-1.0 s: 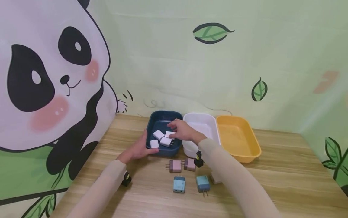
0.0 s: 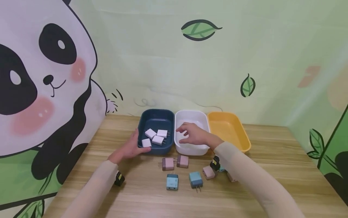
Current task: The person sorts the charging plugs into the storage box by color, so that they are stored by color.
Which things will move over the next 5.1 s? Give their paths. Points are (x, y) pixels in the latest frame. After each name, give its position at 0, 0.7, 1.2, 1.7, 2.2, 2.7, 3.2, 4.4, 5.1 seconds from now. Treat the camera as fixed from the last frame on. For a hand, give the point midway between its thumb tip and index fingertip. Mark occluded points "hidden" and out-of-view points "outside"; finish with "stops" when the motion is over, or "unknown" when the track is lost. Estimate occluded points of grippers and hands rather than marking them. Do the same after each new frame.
teal charging plug: (222, 169) (222, 169) (222, 169) (222, 169) (221, 164) (221, 165) (220, 164) (212, 148) (199, 136)
left hand: (146, 135) (167, 137) (174, 136) stops
right hand: (176, 135) (193, 144) (207, 153) (217, 159) (214, 159) (213, 160) (213, 160) (206, 145) (194, 133)

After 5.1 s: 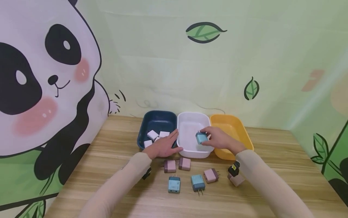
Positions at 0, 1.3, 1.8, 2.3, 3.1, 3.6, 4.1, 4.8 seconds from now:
teal charging plug: (202, 138) (191, 133) (190, 133) (186, 135) stops
right hand: (197, 135) (186, 132) (185, 131) (186, 127) (198, 134) (200, 144) (196, 166) (193, 177)

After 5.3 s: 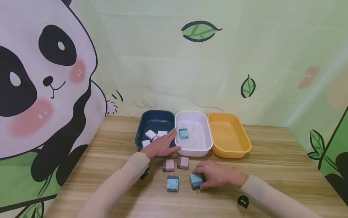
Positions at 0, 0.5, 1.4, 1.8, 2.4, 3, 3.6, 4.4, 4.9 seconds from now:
teal charging plug: (196, 180) (194, 178) (201, 153) (205, 145) (203, 141) (203, 136) (202, 133) (200, 131) (200, 135)
right hand: (192, 174) (190, 173) (196, 150) (200, 142) (198, 138) (198, 133) (197, 130) stops

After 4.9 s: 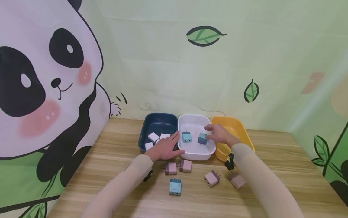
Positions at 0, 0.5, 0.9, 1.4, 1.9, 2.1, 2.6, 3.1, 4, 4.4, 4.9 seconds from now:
teal charging plug: (175, 187) (175, 187) (175, 187) (175, 187) (175, 187) (175, 187) (175, 187) (175, 189) (183, 185) (190, 177) (200, 161)
right hand: (200, 131) (202, 136) (198, 147) (188, 163) (178, 180) (175, 183) (173, 183) (173, 183) (180, 179) (186, 170) (195, 157)

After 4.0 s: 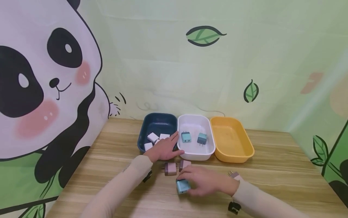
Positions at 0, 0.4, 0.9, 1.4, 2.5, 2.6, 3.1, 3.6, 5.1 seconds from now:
teal charging plug: (183, 186) (190, 177) (199, 161) (207, 150) (206, 145) (205, 145) (202, 146) (200, 148) (203, 150)
right hand: (180, 180) (186, 171) (195, 157) (202, 147) (200, 141) (200, 142) (198, 142) (196, 142) (229, 137)

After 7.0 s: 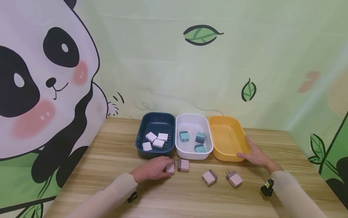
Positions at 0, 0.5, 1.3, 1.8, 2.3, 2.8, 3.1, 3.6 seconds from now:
pink charging plug: (170, 168) (172, 171) (187, 163) (198, 154) (206, 147) (211, 145) (217, 144) (219, 144)
left hand: (172, 164) (173, 167) (188, 161) (198, 151) (205, 145) (211, 142) (214, 141) (215, 140)

